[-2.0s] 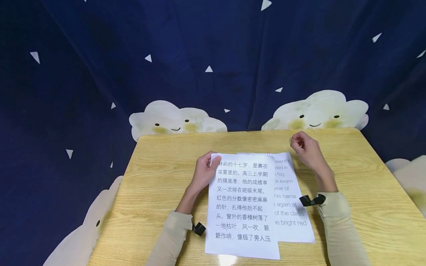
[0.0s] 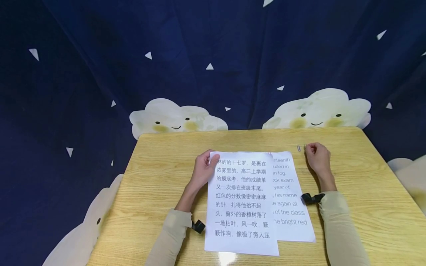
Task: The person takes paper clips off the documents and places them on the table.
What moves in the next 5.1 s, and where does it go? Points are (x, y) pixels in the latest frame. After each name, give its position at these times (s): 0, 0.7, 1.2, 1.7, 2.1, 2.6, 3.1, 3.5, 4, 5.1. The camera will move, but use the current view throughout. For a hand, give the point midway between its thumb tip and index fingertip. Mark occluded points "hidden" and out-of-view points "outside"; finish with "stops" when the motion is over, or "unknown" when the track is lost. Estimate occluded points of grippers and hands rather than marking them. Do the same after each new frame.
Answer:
Chinese text document: (242, 200) (236, 195) (216, 188) (205, 188) (204, 190) (204, 185) (199, 183) stops
English text document: (286, 197) (286, 197) (286, 197) (286, 197) (286, 197) (286, 197) (286, 197) (286, 197) (286, 197) (284, 206)
left hand: (222, 156) (216, 154) (199, 150) (188, 152) (187, 153) (185, 149) (183, 149) (183, 143) (234, 149) (247, 159)

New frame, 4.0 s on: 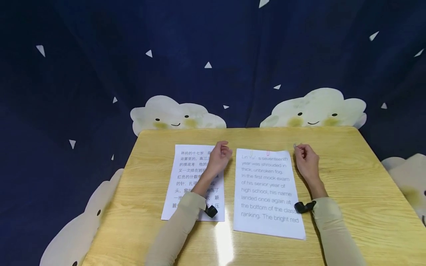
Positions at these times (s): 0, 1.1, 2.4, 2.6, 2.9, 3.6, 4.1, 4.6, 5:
English text document: (267, 191) (269, 192) (264, 189) (263, 190) (260, 189) (261, 183) stops
red paper clip: (268, 154) (268, 154) (268, 149) (269, 149) (269, 147) stops
yellow paper clip: (252, 153) (252, 153) (249, 148) (250, 149) (249, 146) stops
left hand: (231, 146) (244, 156) (243, 153) (243, 153) (242, 151) stops
right hand: (299, 148) (298, 149) (290, 139) (284, 138) (274, 140) (270, 142) stops

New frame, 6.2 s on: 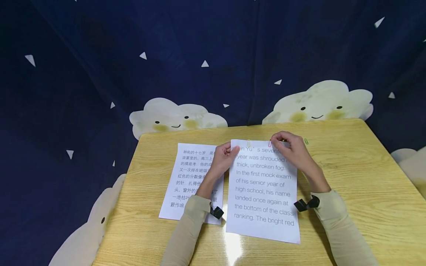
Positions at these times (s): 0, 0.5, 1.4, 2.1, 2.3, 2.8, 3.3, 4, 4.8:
red paper clip: (270, 143) (270, 143) (270, 143) (271, 142) (271, 142) (272, 142) (275, 141) (281, 141) (290, 141)
right hand: (273, 141) (273, 141) (273, 141) (275, 140) (275, 140) (274, 141) (278, 140) (284, 140) (292, 138)

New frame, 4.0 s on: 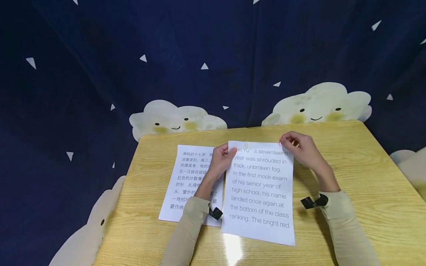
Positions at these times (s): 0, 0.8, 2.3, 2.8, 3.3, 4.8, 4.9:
red paper clip: (280, 143) (289, 142) (298, 145) (300, 147) (300, 150) stops
right hand: (283, 141) (291, 139) (301, 144) (303, 147) (304, 150) stops

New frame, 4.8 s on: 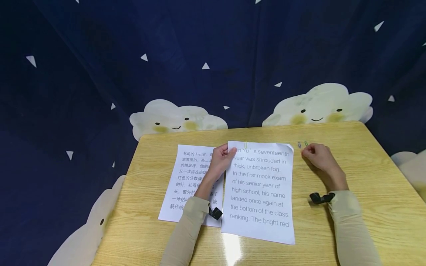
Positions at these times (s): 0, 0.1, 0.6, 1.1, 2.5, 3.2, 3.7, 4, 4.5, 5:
English text document: (259, 189) (259, 189) (260, 190) (261, 190) (262, 192) (264, 192) (265, 194) (267, 194) (267, 196) (268, 197)
yellow paper clip: (246, 145) (246, 145) (246, 145) (246, 146) (247, 147) (250, 148) (251, 149) (253, 149) (256, 150) (259, 151)
left hand: (239, 148) (239, 148) (240, 149) (241, 149) (241, 150) (243, 152) (245, 153) (247, 154) (249, 154) (250, 155)
right hand: (304, 152) (304, 152) (305, 152) (306, 150) (295, 139) (279, 142) (275, 147) (272, 148) (267, 150) (263, 151)

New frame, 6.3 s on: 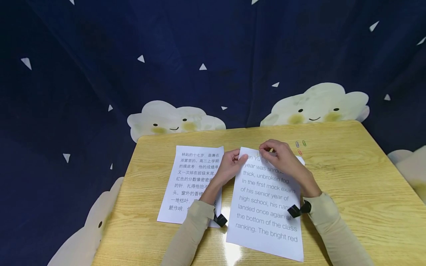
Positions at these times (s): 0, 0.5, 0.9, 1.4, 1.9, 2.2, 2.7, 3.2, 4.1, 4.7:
yellow paper clip: (260, 151) (260, 152) (260, 151) (260, 151) (260, 151) (260, 150) (261, 150) (263, 148) (266, 147) (268, 146)
right hand: (261, 151) (261, 151) (262, 151) (262, 151) (262, 151) (262, 150) (263, 150) (266, 148) (269, 147) (271, 146)

